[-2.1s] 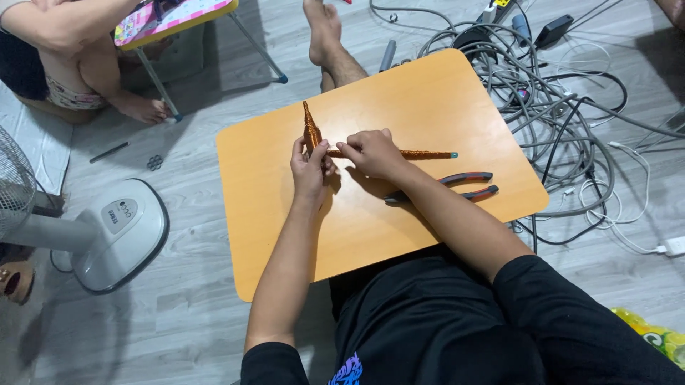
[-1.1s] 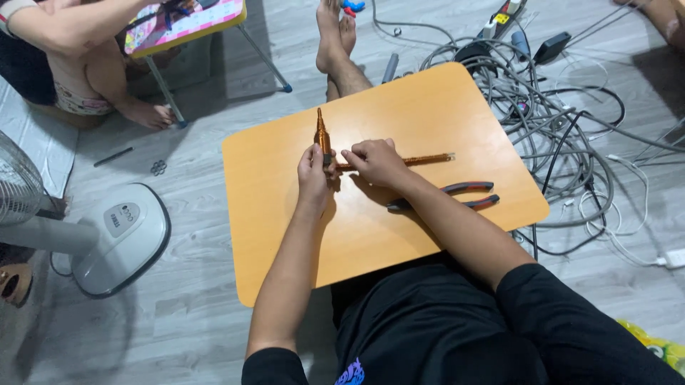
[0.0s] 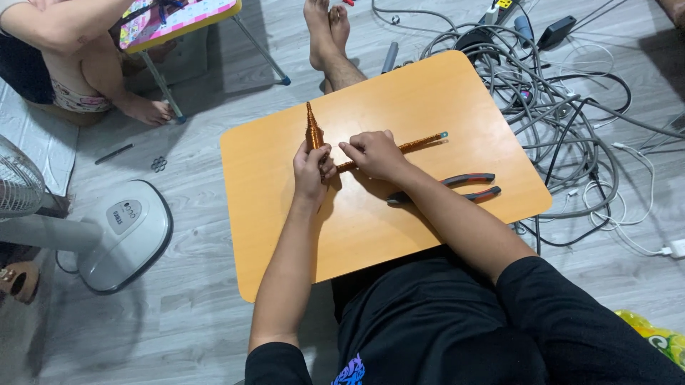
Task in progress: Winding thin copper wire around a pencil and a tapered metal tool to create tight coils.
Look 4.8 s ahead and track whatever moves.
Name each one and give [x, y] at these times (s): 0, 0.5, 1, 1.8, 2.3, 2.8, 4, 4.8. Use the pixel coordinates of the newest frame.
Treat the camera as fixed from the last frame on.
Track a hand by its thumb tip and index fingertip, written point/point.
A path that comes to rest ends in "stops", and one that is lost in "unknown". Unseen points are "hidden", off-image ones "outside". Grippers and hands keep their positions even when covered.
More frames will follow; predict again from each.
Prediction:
tapered metal tool wound with copper wire: [314, 135] [314, 135] [314, 136] [317, 133] [312, 135] [309, 136] [297, 132] [309, 135]
pencil wrapped in copper wire: [381, 156] [379, 157] [375, 156] [370, 163] [364, 162] [358, 163] [378, 166] [376, 166]
left hand: [325, 146]/[321, 134] [326, 149]/[321, 133] [328, 144]/[318, 143] [317, 136]/[317, 136] [327, 141]/[321, 136] [323, 142]/[314, 132] [314, 138]/[307, 128] [324, 144]/[318, 130]
right hand: [342, 146]/[356, 161] [343, 145]/[359, 161] [341, 148]/[356, 163] [343, 143]/[358, 159] [344, 142]/[358, 159] [347, 140]/[360, 156] [366, 129]/[375, 142] [337, 153]/[344, 159]

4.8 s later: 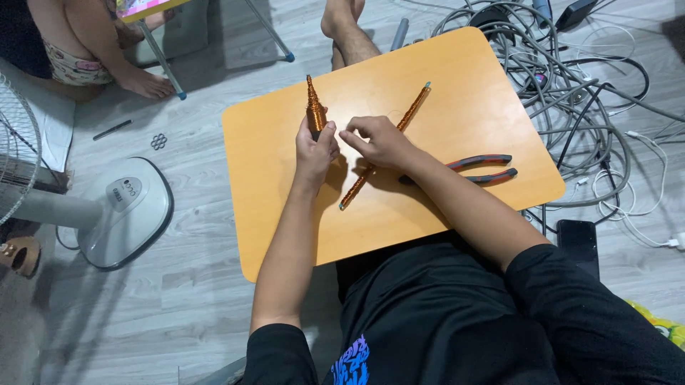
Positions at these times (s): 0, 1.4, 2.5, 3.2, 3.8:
left hand: [331, 122]/[325, 108] [319, 126]/[324, 100] [332, 126]/[328, 115] [333, 127]/[330, 121] [336, 125]/[333, 120]
right hand: [345, 133]/[352, 139] [352, 120]/[369, 138] [351, 126]/[365, 140] stops

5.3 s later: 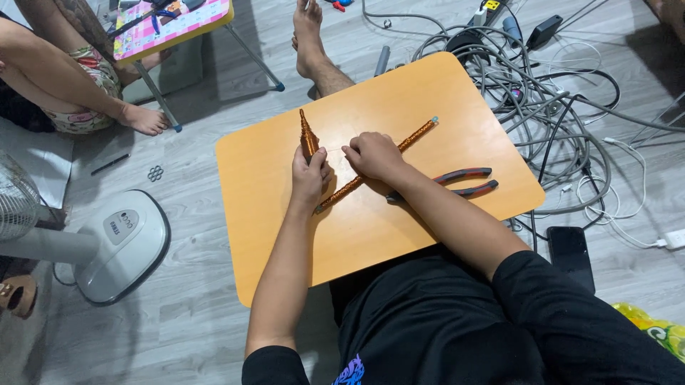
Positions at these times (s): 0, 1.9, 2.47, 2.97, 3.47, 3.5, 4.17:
right hand: [347, 148]/[355, 159] outside [634, 13]/outside unknown

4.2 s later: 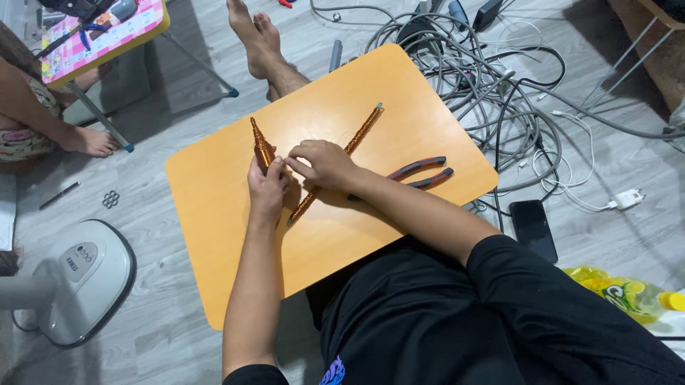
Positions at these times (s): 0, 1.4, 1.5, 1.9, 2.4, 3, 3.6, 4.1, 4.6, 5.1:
tapered metal tool wound with copper wire: [263, 152] [270, 150] [271, 150] [268, 152] [272, 148] [278, 146] [273, 148] stops
right hand: [290, 161]/[295, 163] [296, 163]/[321, 172] [296, 161]/[322, 171] [296, 162]/[321, 172] [295, 161]/[319, 172] [296, 159]/[319, 170] [298, 157]/[320, 171] [297, 155]/[319, 169] stops

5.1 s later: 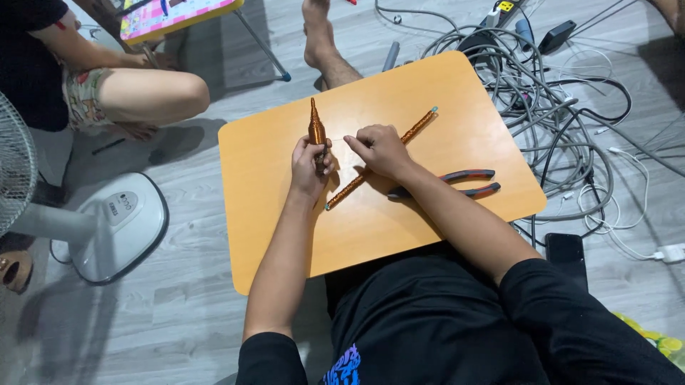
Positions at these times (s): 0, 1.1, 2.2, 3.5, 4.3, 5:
pencil wrapped in copper wire: [381, 159] [379, 158] [377, 169] [377, 174] stops
left hand: [321, 145]/[316, 136] [318, 136]/[312, 134] [311, 129]/[317, 135] [318, 137]/[319, 128] [306, 134]/[322, 123] [305, 138]/[316, 123]

